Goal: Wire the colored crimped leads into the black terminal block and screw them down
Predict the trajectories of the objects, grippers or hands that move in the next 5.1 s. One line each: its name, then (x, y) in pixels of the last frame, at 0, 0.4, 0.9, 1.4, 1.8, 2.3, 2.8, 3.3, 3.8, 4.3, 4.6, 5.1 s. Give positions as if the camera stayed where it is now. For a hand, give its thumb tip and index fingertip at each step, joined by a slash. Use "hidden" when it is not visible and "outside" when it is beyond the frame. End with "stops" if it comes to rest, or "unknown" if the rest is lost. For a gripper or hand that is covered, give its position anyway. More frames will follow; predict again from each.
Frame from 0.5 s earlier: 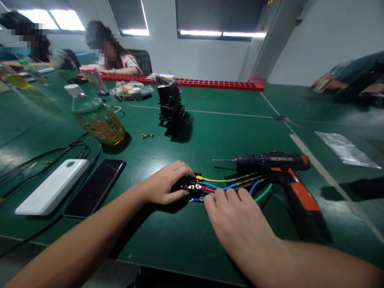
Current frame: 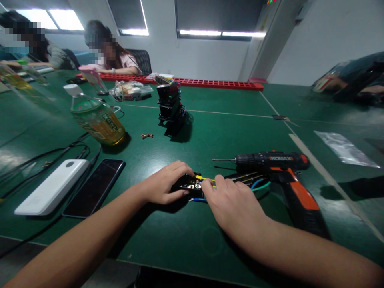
left hand: (187, 192)/(195, 179) (187, 192)/(194, 178) (187, 192)/(193, 176) (188, 193)/(194, 175) (185, 196)/(194, 168) (172, 161)/(179, 141) (167, 139)/(150, 123) (166, 144)/(148, 129) (165, 143)/(150, 133) (165, 142)/(151, 135) (166, 142)/(153, 137) (154, 149)/(157, 146)
right hand: (216, 191)/(209, 188) (209, 184)/(206, 184) (207, 179)/(205, 183) (204, 180)/(202, 183) (203, 181)/(201, 183) (203, 181)/(201, 183) (204, 182)/(202, 186) stops

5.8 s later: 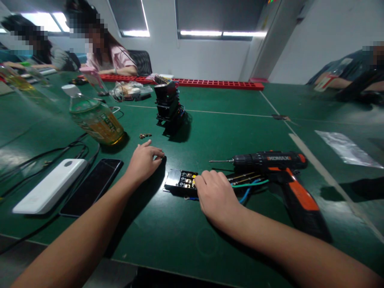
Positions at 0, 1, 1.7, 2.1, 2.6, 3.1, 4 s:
small brass screw: (161, 157) (169, 160) (169, 158) (167, 156) (169, 157) (171, 158) (176, 162)
left hand: (159, 158)/(165, 157) (170, 161)/(173, 160) (168, 160)/(168, 158) (170, 156)/(169, 155) (172, 156)/(169, 156) (173, 157)/(169, 158) (176, 162)/(178, 163)

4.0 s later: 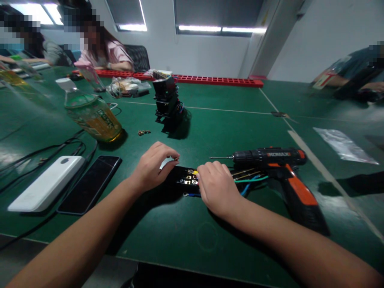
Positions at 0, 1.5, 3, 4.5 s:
small brass screw: (176, 158) (190, 168) (192, 170) (191, 173)
left hand: (176, 158)/(178, 159) (187, 167)/(188, 167) (188, 170)/(191, 171) (189, 174)/(191, 176)
right hand: (199, 175)/(200, 178) (198, 173)/(198, 178) (198, 174)/(200, 178) (207, 178)/(207, 182)

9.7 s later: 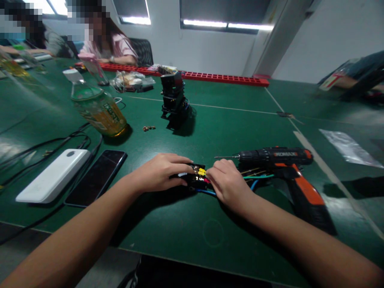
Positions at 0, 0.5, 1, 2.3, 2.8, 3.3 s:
bundle of colored crimped leads: (241, 178) (241, 178) (241, 178) (239, 179) (239, 180) (229, 184)
right hand: (208, 174)/(209, 180) (208, 174)/(209, 181) (208, 175)/(210, 181) (206, 179)/(205, 178) (207, 180)/(207, 179) (233, 181)/(229, 176)

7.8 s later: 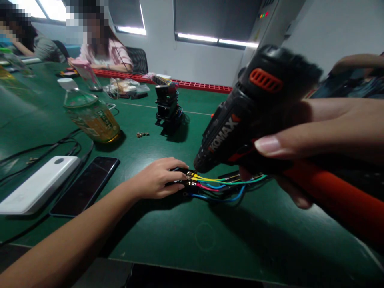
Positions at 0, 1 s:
black and orange cordless drill: (255, 116) (240, 112)
right hand: (276, 133)/(261, 128) (254, 125)/(233, 145)

